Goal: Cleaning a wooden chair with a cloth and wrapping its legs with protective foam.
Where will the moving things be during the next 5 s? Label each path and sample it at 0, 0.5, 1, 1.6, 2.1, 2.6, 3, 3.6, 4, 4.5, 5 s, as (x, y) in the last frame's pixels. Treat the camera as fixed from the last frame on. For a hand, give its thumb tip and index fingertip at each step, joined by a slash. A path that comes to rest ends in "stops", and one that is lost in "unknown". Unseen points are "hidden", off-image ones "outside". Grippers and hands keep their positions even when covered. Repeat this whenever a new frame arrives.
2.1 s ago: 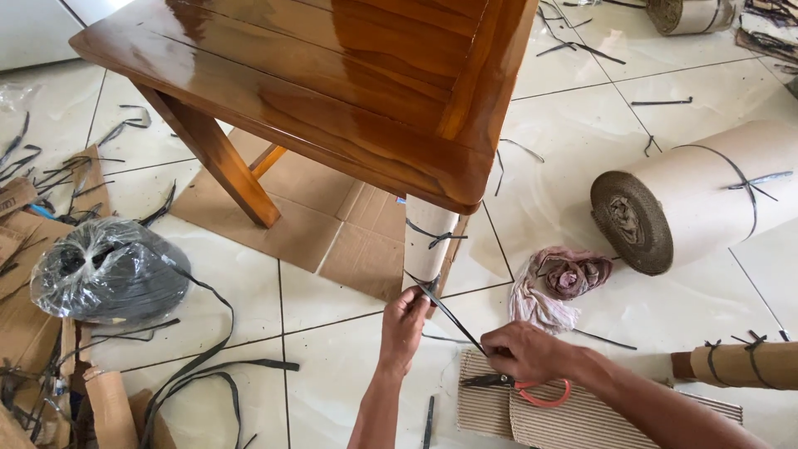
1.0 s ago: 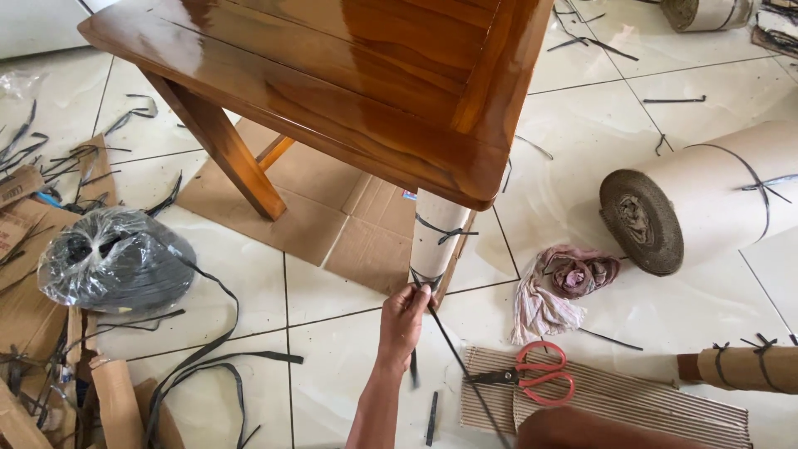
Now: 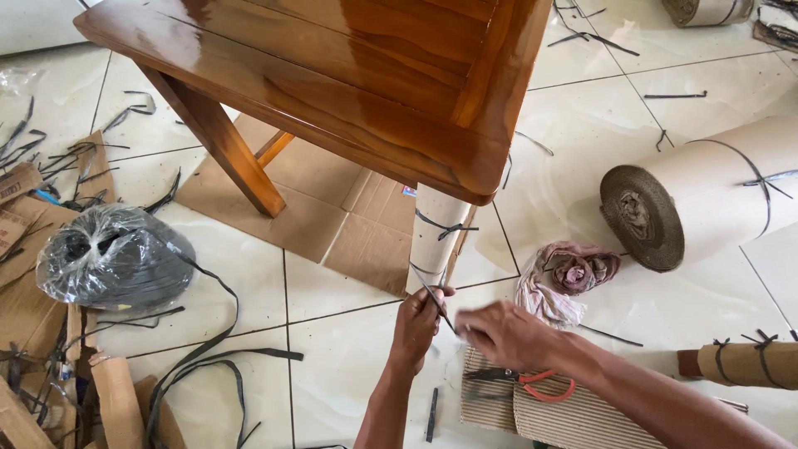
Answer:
black plastic tying strap: (436, 304) (448, 314) (453, 309) (433, 291) (433, 288) (433, 288) (435, 284) (432, 281) (431, 282) (431, 278) (444, 275)
left hand: (439, 294)/(454, 295) (424, 284)/(434, 286) (425, 279)/(421, 283) (424, 286)/(422, 290) (438, 299)/(442, 298) (433, 290)/(441, 295) (434, 290)/(438, 295) (408, 277)/(428, 285) (439, 293)/(444, 281) (414, 284)/(418, 291) (432, 291)/(440, 291)
right hand: (465, 332)/(469, 340) (494, 369)/(502, 371) (501, 351)/(504, 359) (441, 295)/(444, 280) (444, 288)/(437, 279) (461, 296)/(436, 276) (444, 293)/(441, 285) (440, 285)/(444, 289) (442, 288)/(445, 290) (450, 289)/(445, 279) (455, 265)/(454, 269)

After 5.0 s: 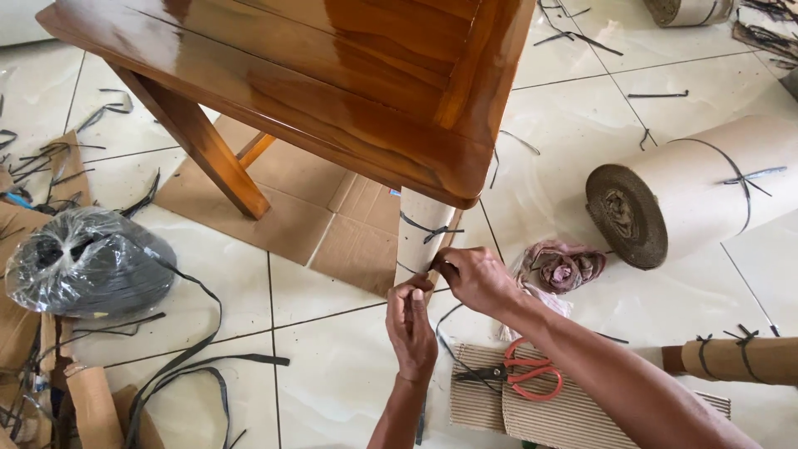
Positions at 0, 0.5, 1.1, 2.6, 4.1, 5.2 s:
left hand: (416, 292)/(424, 291) (392, 280)/(403, 289) (387, 256)/(391, 267) (404, 294)/(412, 289) (419, 277)/(412, 280) (413, 281)/(412, 280)
right hand: (439, 265)/(438, 268) (441, 269)/(439, 271) (448, 295)/(445, 307) (422, 287)/(414, 277) (424, 277)/(424, 277) (416, 282)/(420, 284)

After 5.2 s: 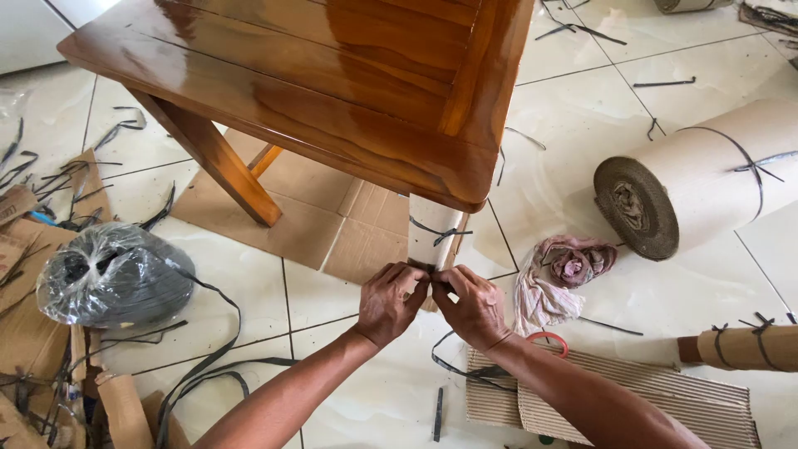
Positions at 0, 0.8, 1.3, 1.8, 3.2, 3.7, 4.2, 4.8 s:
black plastic tying strap: (430, 277) (428, 278) (432, 279) (439, 284) (400, 358) (394, 370) (387, 374) (387, 371)
red-handled scissors: (519, 367) (519, 367) (519, 367) (519, 367) (515, 368) (509, 351) (471, 332) (454, 318)
left hand: (430, 280)/(430, 280) (428, 283)/(430, 282) (424, 278)/(423, 282) (417, 279)/(414, 282) (413, 304)/(413, 312) (413, 303)/(414, 310) stops
right hand: (433, 282)/(437, 283) (436, 290)/(433, 283) (443, 290)/(441, 284) (458, 300)/(454, 302) (545, 373)/(516, 342) (520, 367)/(503, 345) (479, 349)/(458, 327) (450, 330)/(443, 318)

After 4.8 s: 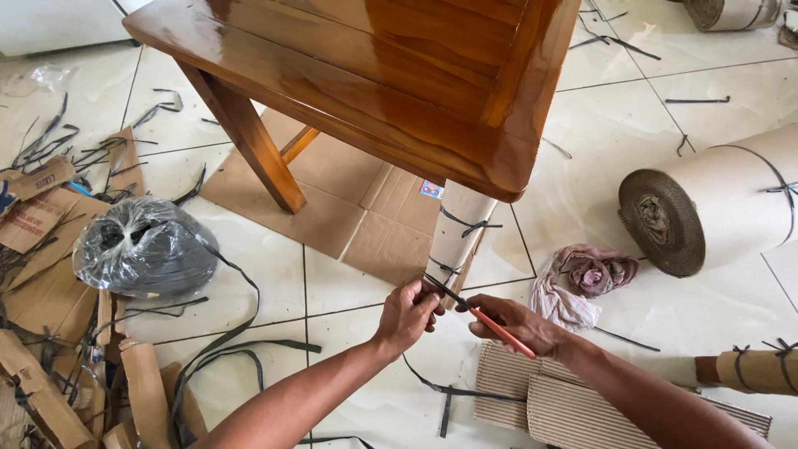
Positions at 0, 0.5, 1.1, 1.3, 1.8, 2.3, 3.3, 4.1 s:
black plastic tying strap: (407, 359) (408, 359) (407, 360) (407, 360) (407, 365) (433, 358) (534, 311) (504, 323)
red-handled scissors: (475, 313) (479, 312) (471, 308) (475, 311) (486, 330) (520, 348) stops
left hand: (438, 298)/(442, 300) (442, 299)/(445, 305) (440, 299)/(445, 302) (440, 300)/(444, 304) (435, 307)/(440, 308) (438, 311)/(440, 311) (432, 293)/(420, 267) (422, 276)/(428, 240)
right hand: (471, 324)/(463, 313) (472, 323)/(463, 317) (463, 317)/(456, 313) (467, 317)/(458, 317) (479, 341)/(474, 333) (529, 347)/(509, 322) (514, 287)/(508, 283) (466, 278)/(465, 279)

